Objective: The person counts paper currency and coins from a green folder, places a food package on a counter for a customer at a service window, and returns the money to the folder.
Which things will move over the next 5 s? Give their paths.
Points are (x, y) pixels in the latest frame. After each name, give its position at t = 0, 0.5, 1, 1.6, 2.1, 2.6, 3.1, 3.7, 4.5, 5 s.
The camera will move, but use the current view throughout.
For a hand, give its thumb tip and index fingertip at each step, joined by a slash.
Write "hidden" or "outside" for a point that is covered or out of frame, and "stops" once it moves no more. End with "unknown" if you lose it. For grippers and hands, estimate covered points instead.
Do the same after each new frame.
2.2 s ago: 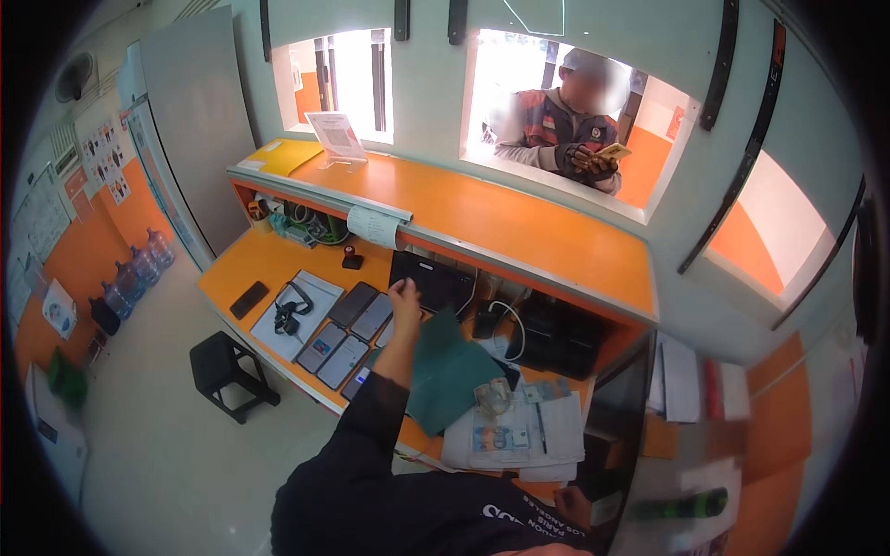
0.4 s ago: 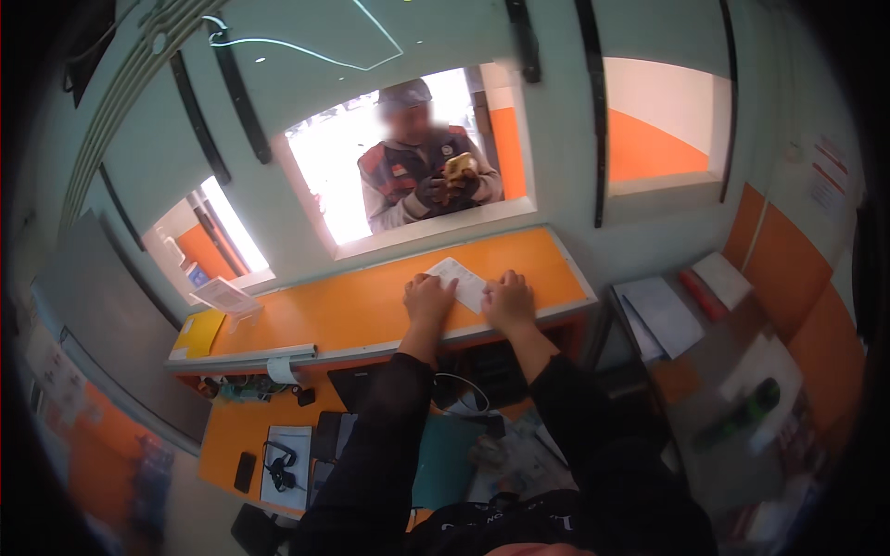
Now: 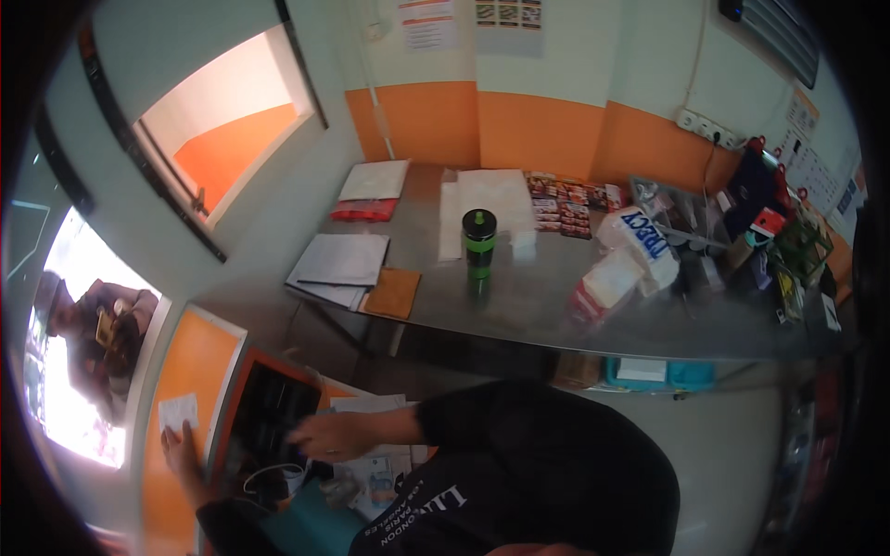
red and white food box in clear plastic bag: (605, 288) (615, 285) (601, 282) (510, 292) (359, 353) (202, 324) (196, 343) stops
right hand: (327, 456)/(317, 447) (635, 282)/(645, 264) (622, 271)/(615, 263) (554, 238)/(543, 220) (347, 228)/(338, 221) (172, 277)/(176, 276) (166, 301)/(170, 300) (247, 352)/(231, 314) (249, 349)/(236, 324) (250, 353)/(234, 321)

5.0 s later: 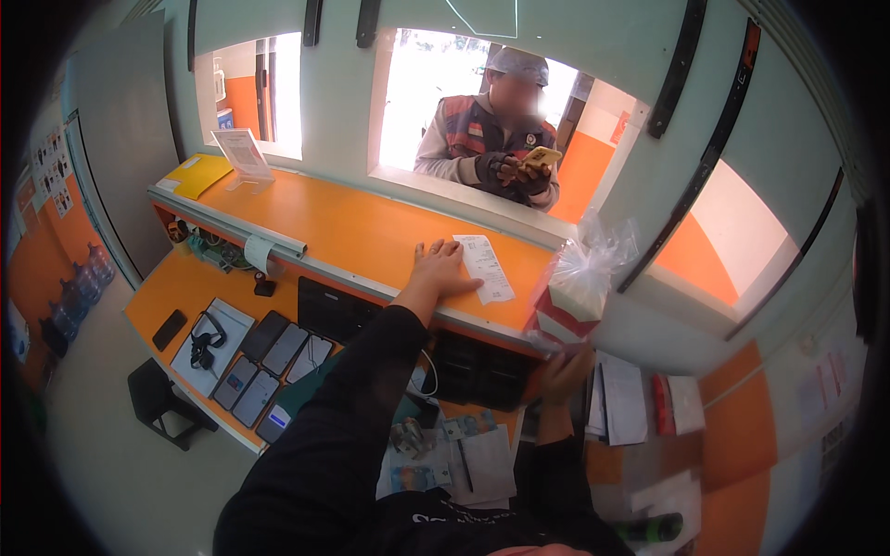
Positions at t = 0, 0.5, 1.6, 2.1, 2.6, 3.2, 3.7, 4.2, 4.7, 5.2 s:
right hand: (560, 354)/(591, 336) (558, 353)/(587, 336) (559, 352)/(587, 337) (561, 350)/(588, 337) (558, 352)/(587, 339) (558, 352)/(586, 337) (556, 360)/(586, 349) (557, 372)/(591, 362) (554, 366)/(588, 353) (557, 354)/(587, 339)

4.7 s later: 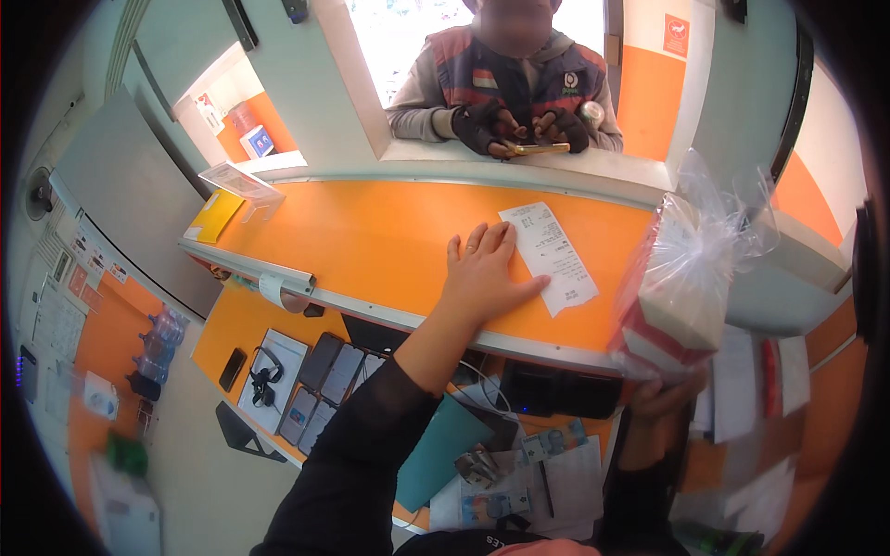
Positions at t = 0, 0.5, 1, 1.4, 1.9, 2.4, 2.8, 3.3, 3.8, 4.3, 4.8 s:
red and white food box in clear plastic bag: (674, 296) (673, 289) (654, 277) (644, 256) stops
right hand: (655, 380)/(698, 359) (659, 365)/(698, 342) (652, 340)/(696, 311) (642, 325)/(673, 310) (672, 327)/(681, 318) (691, 313)/(699, 301) (689, 309)/(698, 300) (695, 303)/(703, 298) stops

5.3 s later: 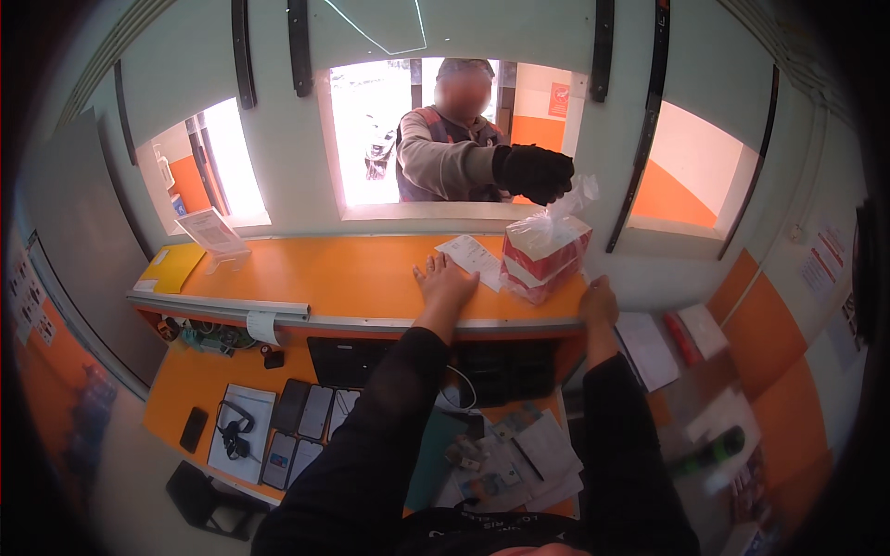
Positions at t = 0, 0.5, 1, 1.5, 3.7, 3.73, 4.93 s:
bundle of folded banknotes: (464, 453) (464, 453) (464, 453) (464, 453) (464, 453) (464, 453) (454, 475)
right hand: (593, 286)/(594, 286) (592, 287)/(595, 286) (591, 288)/(595, 286) (593, 287)/(595, 287) (588, 289)/(593, 287) (587, 293)/(593, 290) (465, 475)/(468, 461)

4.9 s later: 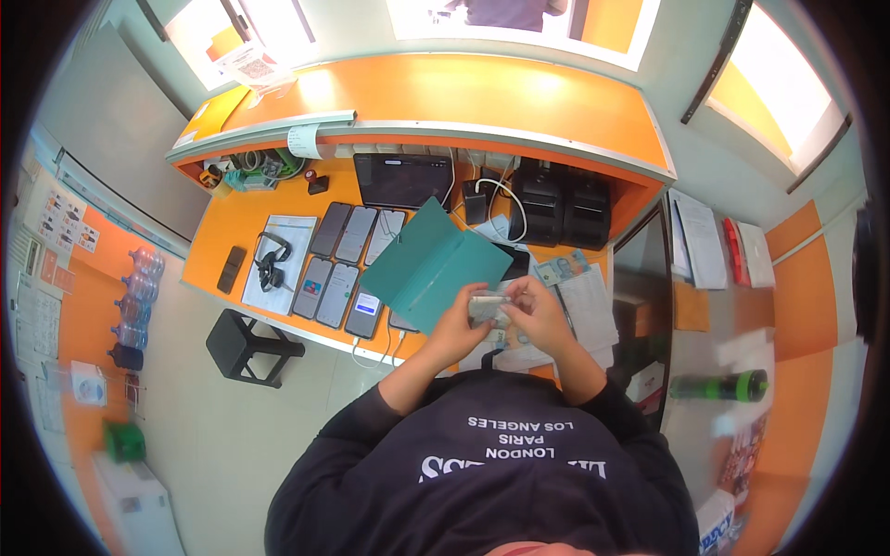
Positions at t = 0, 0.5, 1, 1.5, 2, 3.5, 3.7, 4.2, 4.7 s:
bundle of folded banknotes: (489, 310) (487, 310) (455, 339) (453, 331) (453, 321) (458, 334) (465, 330) (469, 336) (479, 329)
left hand: (493, 326)/(484, 285) (477, 333)/(464, 281) (448, 346)/(445, 315) (437, 327)/(429, 319) (452, 325)/(439, 314) (444, 329)/(446, 312) (439, 319)/(441, 298) (466, 342)/(472, 321) (367, 330)/(362, 309)
right hand: (501, 312)/(508, 296) (494, 309)/(504, 286) (465, 348)/(465, 334) (468, 336)/(480, 336) (469, 332)/(477, 317) (472, 336)/(474, 329) (482, 330)/(484, 323) (477, 340)/(474, 331) (504, 326)/(503, 319)

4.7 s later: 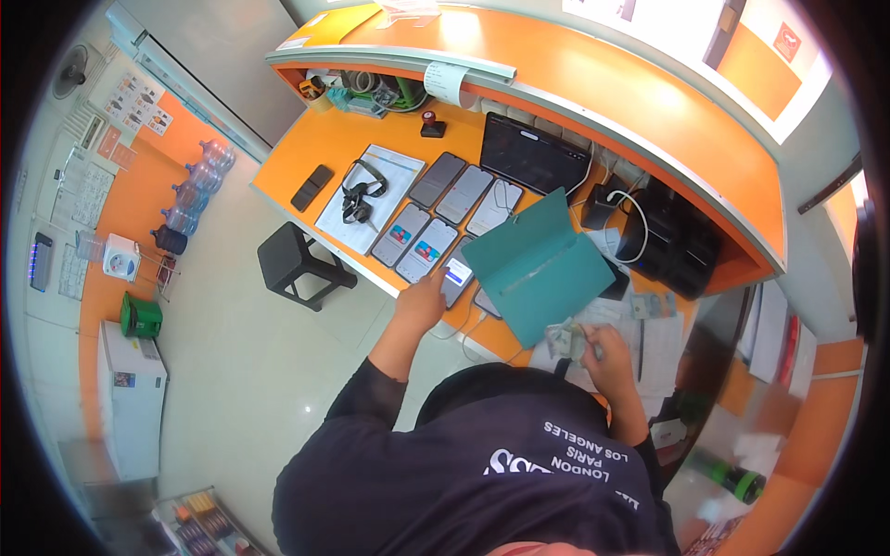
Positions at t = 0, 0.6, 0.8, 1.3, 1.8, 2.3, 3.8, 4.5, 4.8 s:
bundle of folded banknotes: (565, 341) (563, 345) (553, 347) (572, 349) (595, 323) (599, 316) (575, 306) (556, 311) (541, 312)
left hand: (446, 299)/(448, 275) (459, 307)/(450, 279) (527, 327)/(523, 295) (568, 366)/(592, 351) (592, 339)/(603, 327) (596, 331)/(603, 313) (566, 282)/(591, 295) (559, 297)/(575, 298) (540, 281)/(557, 275)
right hand: (589, 346)/(593, 340) (584, 350)/(587, 342) (577, 352)/(579, 344) (583, 355)/(587, 348) (608, 328)/(615, 321) (625, 309)/(626, 304) (574, 344)/(577, 334) (555, 338)/(548, 340) (544, 345)/(542, 351)

